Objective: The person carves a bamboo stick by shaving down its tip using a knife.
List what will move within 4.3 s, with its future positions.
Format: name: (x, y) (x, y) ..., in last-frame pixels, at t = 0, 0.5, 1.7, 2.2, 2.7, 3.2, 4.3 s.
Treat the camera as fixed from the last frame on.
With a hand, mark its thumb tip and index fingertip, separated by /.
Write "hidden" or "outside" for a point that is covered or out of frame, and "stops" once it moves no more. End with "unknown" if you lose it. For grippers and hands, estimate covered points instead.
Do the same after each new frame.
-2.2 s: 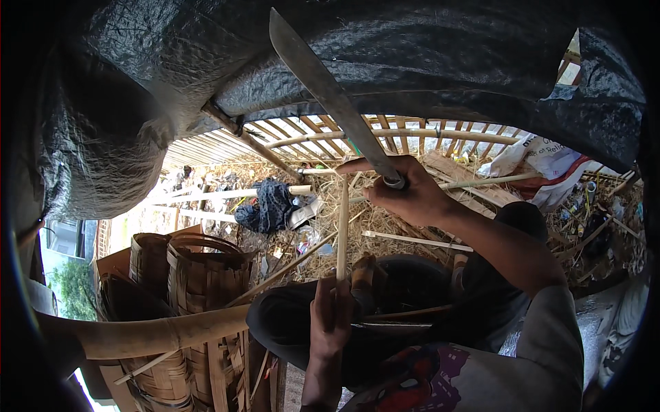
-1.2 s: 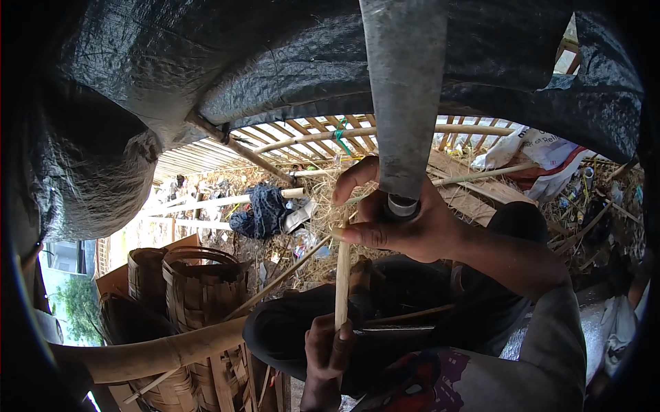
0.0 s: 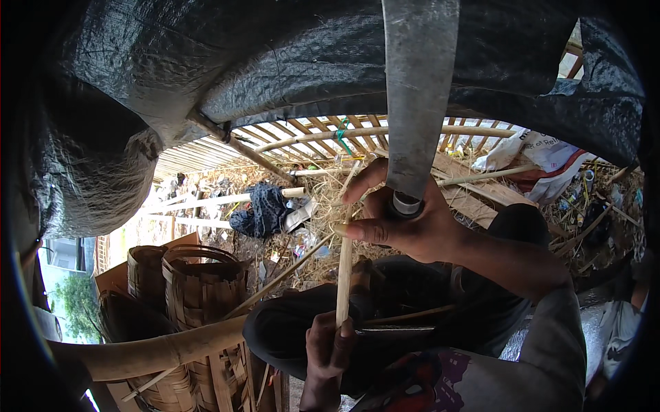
large machete knife: (418, 98) (416, 98) (413, 87) (367, 105) (314, 211) (315, 250) (307, 181)
thin bamboo stick: (342, 311) (341, 313) (346, 299) (332, 312) (334, 327) (340, 335) (318, 327)
left hand: (345, 325)/(344, 318) (344, 325)/(345, 317) (348, 312)/(347, 303) (346, 307)/(339, 283) (336, 253)/(350, 247) (347, 248)/(367, 258) (322, 265)/(328, 292)
right hand: (350, 237)/(344, 203) (347, 237)/(343, 203) (351, 212)/(348, 187) (349, 224)/(337, 188) (372, 219)/(379, 180) (368, 248)/(372, 191) (354, 198)/(382, 178)

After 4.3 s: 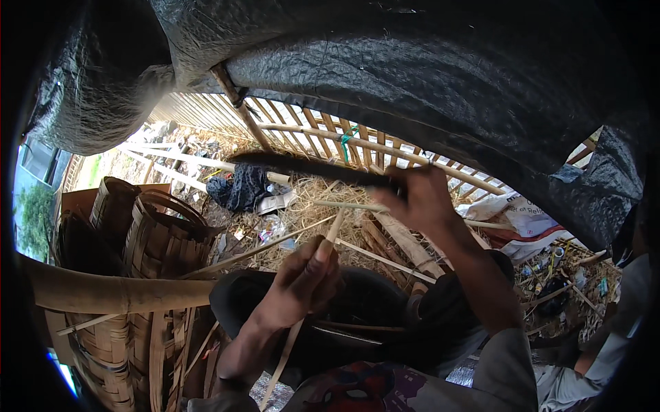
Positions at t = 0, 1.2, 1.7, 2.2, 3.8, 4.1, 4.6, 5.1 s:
large machete knife: (325, 170) (295, 223) (329, 146) (288, 230) (283, 223) (337, 150) (286, 198) (326, 109)
thin bamboo stick: (304, 309) (295, 315) (289, 303) (290, 305) (292, 312) (292, 303) (291, 315) (287, 304)
left hand: (326, 250)/(323, 277) (333, 251)/(333, 248) (322, 256)/(311, 235) (312, 249)/(313, 245) (309, 252)/(311, 225) (305, 259)/(307, 234) (315, 254)/(310, 222) (309, 252)/(304, 228)
right hand: (364, 200)/(391, 191) (337, 245)/(367, 215) (378, 185)/(401, 195) (324, 246)/(362, 216) (324, 245)/(363, 221) (360, 166)/(394, 179) (327, 228)/(365, 213) (380, 160)/(400, 196)

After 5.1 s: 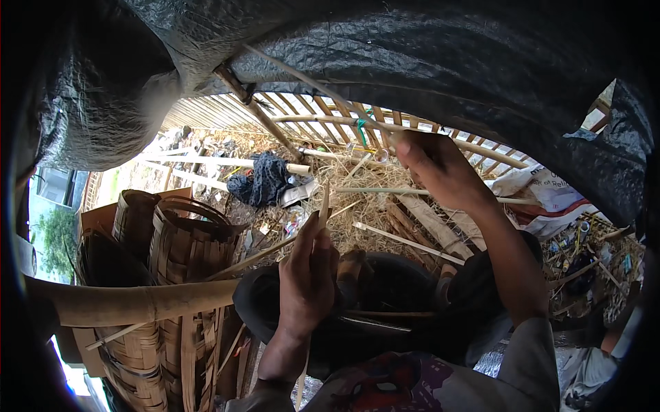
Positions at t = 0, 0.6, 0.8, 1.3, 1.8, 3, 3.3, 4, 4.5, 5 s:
large machete knife: (330, 93) (299, 227) (298, 245) (288, 233) (293, 231) (289, 246) (296, 235) (305, 237) (339, 111) (296, 257)
thin bamboo stick: (311, 299) (323, 312) (324, 314) (323, 318) (325, 319) (326, 307) (329, 310) (324, 313) (326, 309) (330, 316)
left hand: (330, 243)/(322, 219) (324, 239)/(339, 258) (333, 242)/(341, 275) (323, 241)/(327, 275) (323, 244)/(325, 276) (320, 237)/(341, 242) (329, 242)/(348, 249) (344, 254)/(338, 230) (348, 253)/(340, 242) (356, 254)/(356, 240)
right hand: (394, 139)/(419, 175) (370, 228)/(380, 207) (364, 240)/(372, 208) (365, 245)/(339, 195) (366, 242)/(343, 204) (355, 252)/(358, 214) (354, 244)/(366, 204) (365, 241)/(390, 199) (388, 125)/(407, 140) (350, 228)/(372, 216)

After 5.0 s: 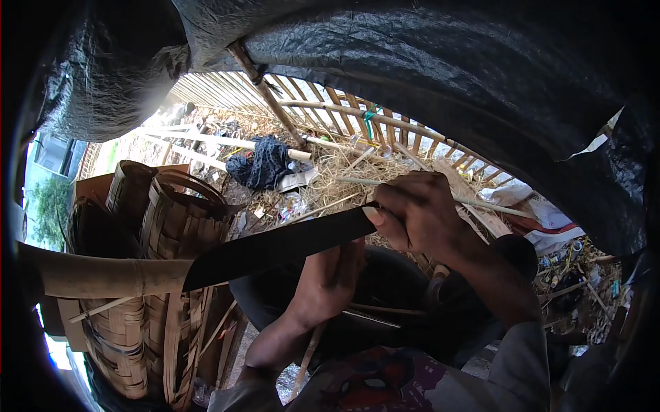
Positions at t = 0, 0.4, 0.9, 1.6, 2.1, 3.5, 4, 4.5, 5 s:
large machete knife: (299, 240) (388, 104) (298, 221) (303, 199) (362, 107) (288, 231) (307, 223) (401, 109) (295, 259)
thin bamboo stick: (328, 304) (318, 293) (334, 299) (327, 304) (336, 305) (323, 303) (321, 298) (309, 305) (318, 315)
left hand: (362, 243)/(362, 228) (347, 225)/(344, 218) (352, 223)/(365, 221) (345, 224)/(358, 233) (360, 232)/(359, 263) (338, 235)/(348, 246) (345, 240)/(342, 232) (338, 236)/(331, 213) (348, 251)/(356, 237)
right hand: (360, 215)/(381, 206) (428, 117)/(428, 129) (375, 193)/(387, 208) (389, 175)/(396, 195) (414, 124)/(416, 144) (373, 191)/(388, 209) (375, 183)/(388, 195) (437, 121)/(430, 139) (370, 214)/(374, 214)

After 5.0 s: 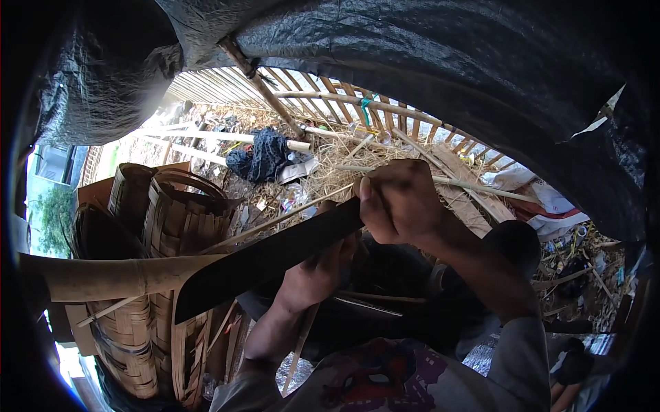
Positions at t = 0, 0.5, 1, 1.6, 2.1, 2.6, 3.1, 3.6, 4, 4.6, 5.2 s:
large machete knife: (289, 247) (307, 143) (286, 219) (284, 206) (281, 218) (296, 148) (282, 236) (282, 190) (292, 220) (282, 213) (327, 132)
thin bamboo stick: (315, 304) (304, 293) (315, 292) (314, 294) (318, 287) (316, 286) (322, 290) (320, 291) (317, 290) (315, 290) (313, 286)
left hand: (344, 238)/(351, 223) (332, 217)/(337, 208) (341, 224)/(348, 225) (330, 212)/(344, 214) (334, 222)/(342, 222) (324, 216)/(337, 225) (352, 251)/(332, 215) (336, 218)/(347, 236) (340, 220)/(345, 233) (329, 207)/(345, 218) (335, 209)/(338, 213)
right hand: (363, 199)/(368, 199) (385, 148)/(392, 169) (360, 190)/(375, 198) (365, 178)/(381, 193) (360, 180)/(377, 194) (385, 142)/(395, 164) (361, 179)/(373, 187) (368, 164)/(379, 187) (364, 180)/(376, 188) (366, 183)/(380, 196) (386, 134)/(398, 151)

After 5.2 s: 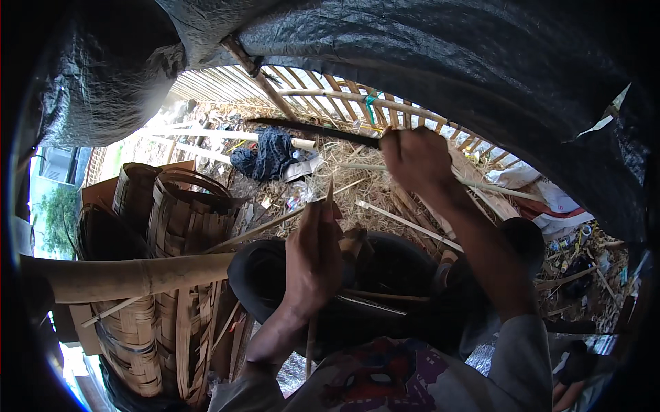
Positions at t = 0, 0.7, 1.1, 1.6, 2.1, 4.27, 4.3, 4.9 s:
large machete knife: (330, 132) (283, 224) (360, 75) (284, 233) (406, 77) (379, 105) stops
left hand: (339, 211)/(342, 215) (344, 222)/(350, 230) (335, 215)/(338, 219) (342, 226)/(354, 231) (349, 229)/(335, 201) (339, 224)/(344, 226) stops
right hand: (390, 133)/(403, 151) (364, 193)/(376, 202) (422, 111)/(411, 136) (358, 191)/(371, 197) (437, 94)/(435, 116) (404, 165)/(346, 170) (406, 165)/(347, 168) (406, 150)/(341, 172)

